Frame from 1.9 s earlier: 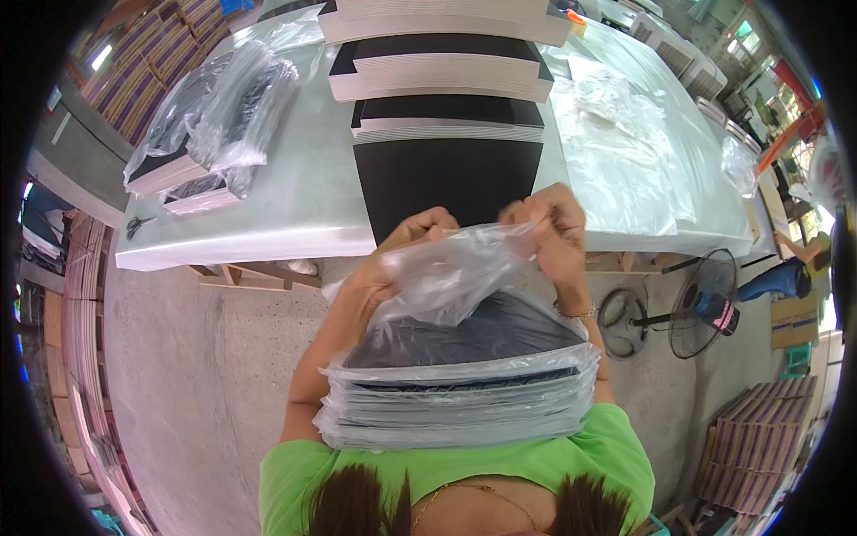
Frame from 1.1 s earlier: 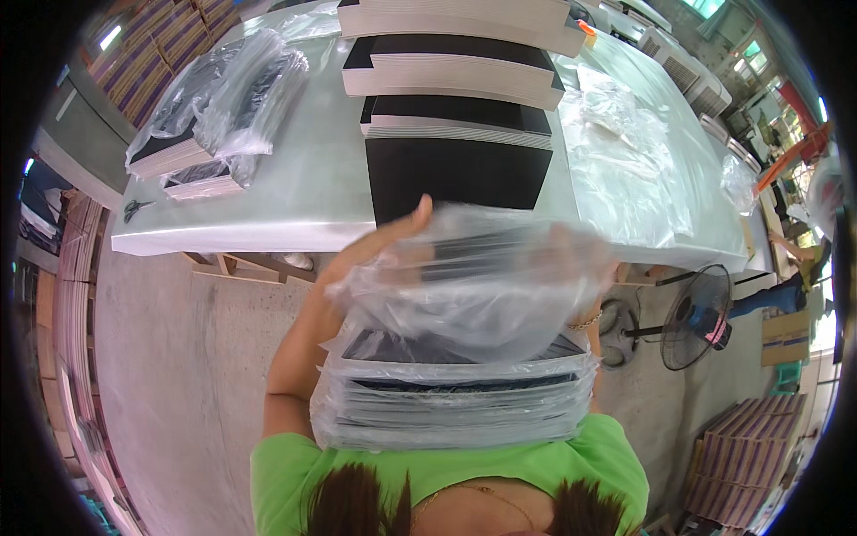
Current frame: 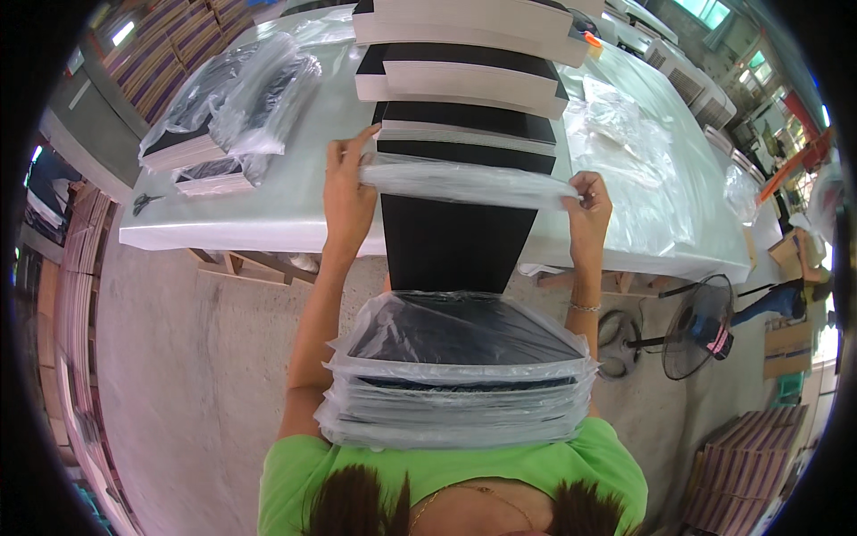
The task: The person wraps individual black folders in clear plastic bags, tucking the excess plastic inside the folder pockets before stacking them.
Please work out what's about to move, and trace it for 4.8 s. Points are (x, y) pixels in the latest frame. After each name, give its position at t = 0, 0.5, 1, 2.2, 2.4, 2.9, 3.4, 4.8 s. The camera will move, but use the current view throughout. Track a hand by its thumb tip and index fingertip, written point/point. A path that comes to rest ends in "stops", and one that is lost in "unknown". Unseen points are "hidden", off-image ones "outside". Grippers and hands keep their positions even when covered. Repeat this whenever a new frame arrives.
clear plastic bag: (465, 182) (461, 188) (473, 213) (464, 343) stops
clear plastic bag: hidden hidden hidden (628, 199) (629, 191) (600, 192) (524, 225) (499, 276)
black and white folder: (458, 221) (457, 222) (462, 254) (464, 343) stops
left hand: (359, 183)/(375, 142) (355, 198)/(382, 143) (359, 216)/(367, 179) (350, 293)/(348, 288) (326, 289)/(326, 284) (484, 209)/(471, 153) (410, 202)/(425, 205) (463, 259)/(467, 265)
right hand: (561, 194)/(568, 174) (567, 189)/(557, 157) (582, 221)/(583, 199) (588, 197)/(598, 195) (607, 189)/(611, 193) (583, 150)/(582, 148) (655, 161)/(648, 150) (514, 257)/(519, 247)

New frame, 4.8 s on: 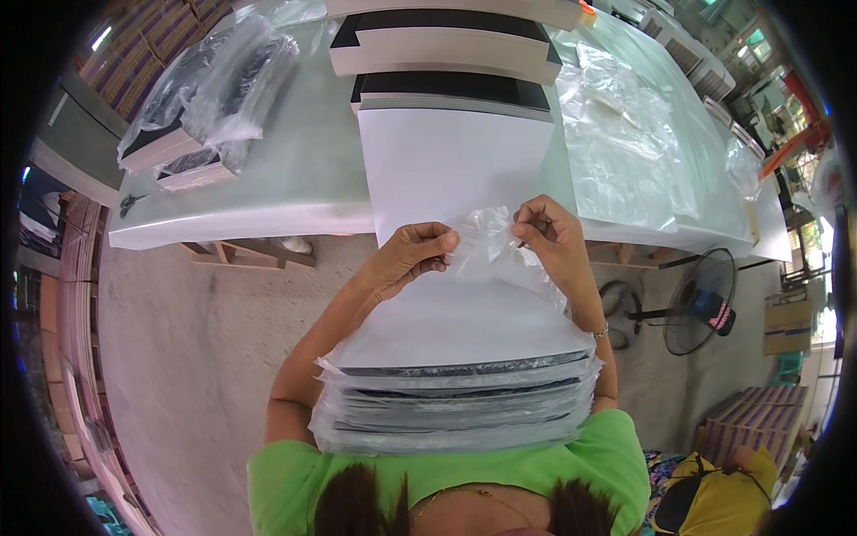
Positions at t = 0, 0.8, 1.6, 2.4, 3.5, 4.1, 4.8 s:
clear plastic bag: (493, 255) (457, 232) (467, 263) (471, 255) (426, 251) (460, 136) (454, 202)
clear plastic bag: hidden (593, 252) hidden hidden hidden (501, 233) (516, 271)
black and white folder: (453, 181) (453, 181) (453, 181) (453, 181) (453, 181) (453, 188) (451, 215)
left hand: (454, 236)/(459, 241) (362, 206)/(368, 211) (474, 258)/(463, 254) (465, 221)/(466, 204) (299, 231)/(333, 189) (347, 158)/(364, 110) (330, 203)/(348, 192)
right hand: (509, 232)/(515, 220) (645, 288)/(654, 282) (477, 263)/(483, 249) (495, 245)/(494, 238) (559, 294)/(529, 268) (570, 155)/(572, 127) (558, 202)/(551, 182)

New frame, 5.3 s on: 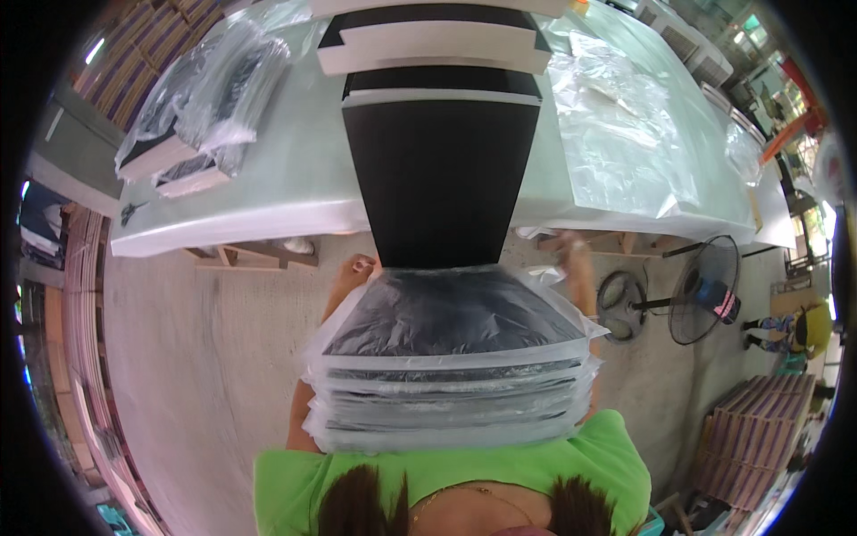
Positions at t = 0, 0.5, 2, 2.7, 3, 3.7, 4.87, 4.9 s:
clear plastic bag: (546, 273) (550, 215) (499, 211) (480, 232) (479, 237) (462, 201) (471, 260) (470, 260)
left hand: (374, 266)/(375, 265) (544, 199)/(531, 194) (482, 169)/(477, 141) (460, 168)/(465, 176) (449, 170)/(456, 179) (352, 169)/(359, 169) (467, 233)/(452, 227) (467, 232)/(452, 227)
right hand: (565, 232)/(556, 235) (666, 132)/(557, 55) (556, 131)/(512, 94) (465, 201)/(482, 158) (480, 186)/(488, 170) (707, 312)/(717, 306) (480, 235)/(476, 219) (479, 234)/(476, 220)

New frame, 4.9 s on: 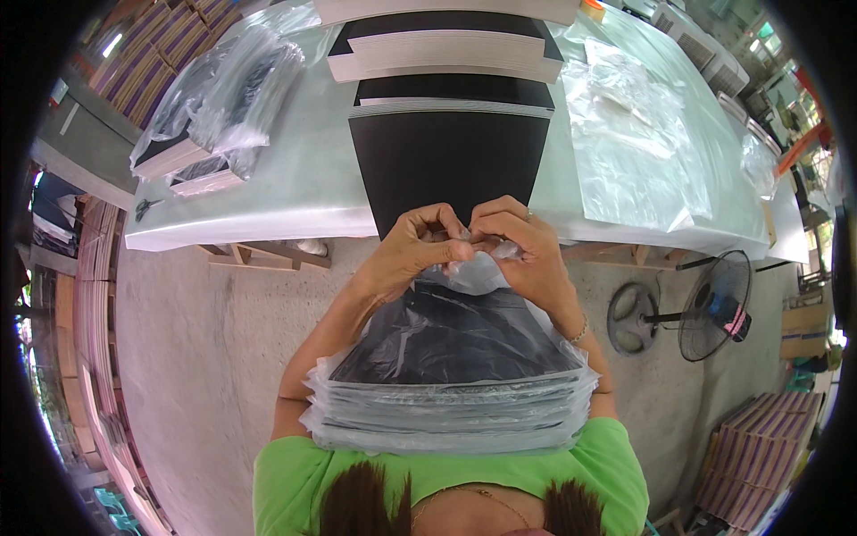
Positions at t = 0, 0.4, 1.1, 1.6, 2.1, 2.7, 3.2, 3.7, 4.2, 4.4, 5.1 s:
clear plastic bag: (471, 275) (484, 268) (472, 237) (491, 263) (488, 262) (498, 247) (459, 150) (451, 202) (441, 292) (442, 330) (455, 319)
clear plastic bag: hidden hidden hidden hidden hidden hidden (536, 259) (550, 278) (554, 328) (550, 343) (662, 377)
black and white folder: (447, 177) (447, 177) (447, 177) (447, 177) (447, 177) (447, 177) (442, 201) (440, 249) (443, 292) (443, 331) (455, 319)
left hand: (468, 247)/(455, 241) (457, 224)/(459, 239) (409, 186)/(421, 196) (435, 214)/(450, 227) (402, 247)/(426, 244) (376, 265)/(392, 229) (344, 163)/(366, 108) (327, 220)/(326, 166) (352, 268)/(368, 257) (379, 273)/(391, 264) (368, 243)/(370, 234)
right hand: (483, 249)/(479, 234) (487, 244)/(491, 234) (515, 221)/(517, 212) (608, 238)/(571, 251) (632, 223)/(584, 205) (639, 248)/(602, 212) (573, 167)/(559, 121) (585, 199)/(580, 163) (530, 271)/(523, 266) (520, 289)/(513, 285) (661, 399)/(644, 376)

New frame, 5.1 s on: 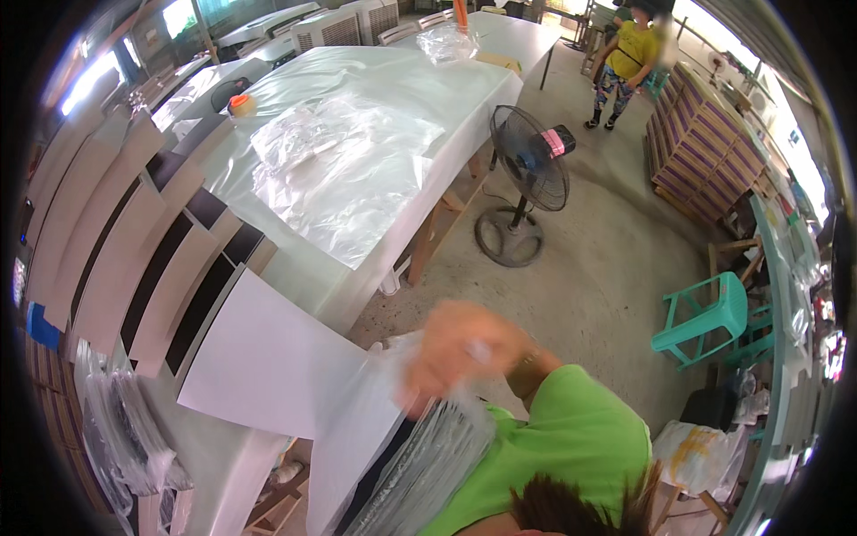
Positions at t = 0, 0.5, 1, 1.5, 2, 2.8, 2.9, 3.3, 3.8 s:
clear plastic bag: (415, 364) (402, 385) (380, 373) (322, 342) (315, 335) (334, 355) (336, 356) (325, 356) (330, 358)
left hand: (287, 445)/(284, 436) (277, 448)/(273, 443) (233, 441)/(230, 431) (284, 321)/(279, 307) (247, 306)/(274, 305) (284, 329)/(292, 325) (287, 330)/(294, 324) (268, 337)/(271, 328) (279, 338)/(282, 332)
right hand: (437, 374)/(400, 382) outside (488, 489)/(475, 531) (270, 241)/(217, 232) (282, 263)/(239, 255) (302, 322)/(278, 314) (302, 317)/(286, 314) (302, 302)/(306, 291) (294, 322)/(285, 308)

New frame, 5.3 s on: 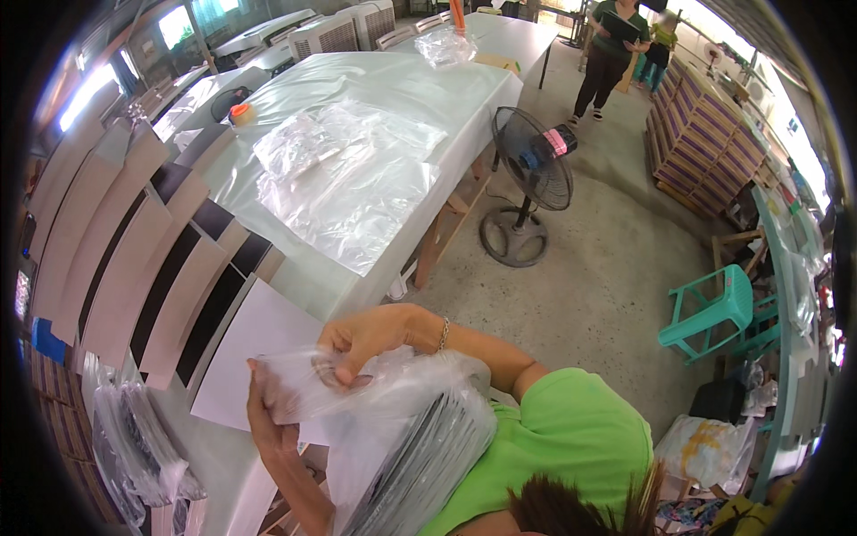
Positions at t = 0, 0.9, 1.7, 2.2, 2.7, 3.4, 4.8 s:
clear plastic bag: (355, 386) (293, 420) (213, 412) (216, 405) (247, 431) (417, 426) (405, 428)
black and white folder: (268, 359) (268, 359) (268, 359) (280, 389) (299, 416) (424, 422) (405, 428)
left hand: (248, 367)/(272, 355) (190, 432)/(201, 400) (212, 434)/(202, 435) (235, 445)/(198, 407) (236, 469)/(222, 433) (333, 444)/(330, 438) (284, 475)/(279, 469)
right hand: (338, 380)/(330, 387) (365, 366)/(334, 393) (316, 296)/(298, 265) (305, 275)/(266, 270) (334, 292)/(317, 286) (398, 342)/(395, 339) (340, 157)/(341, 160)

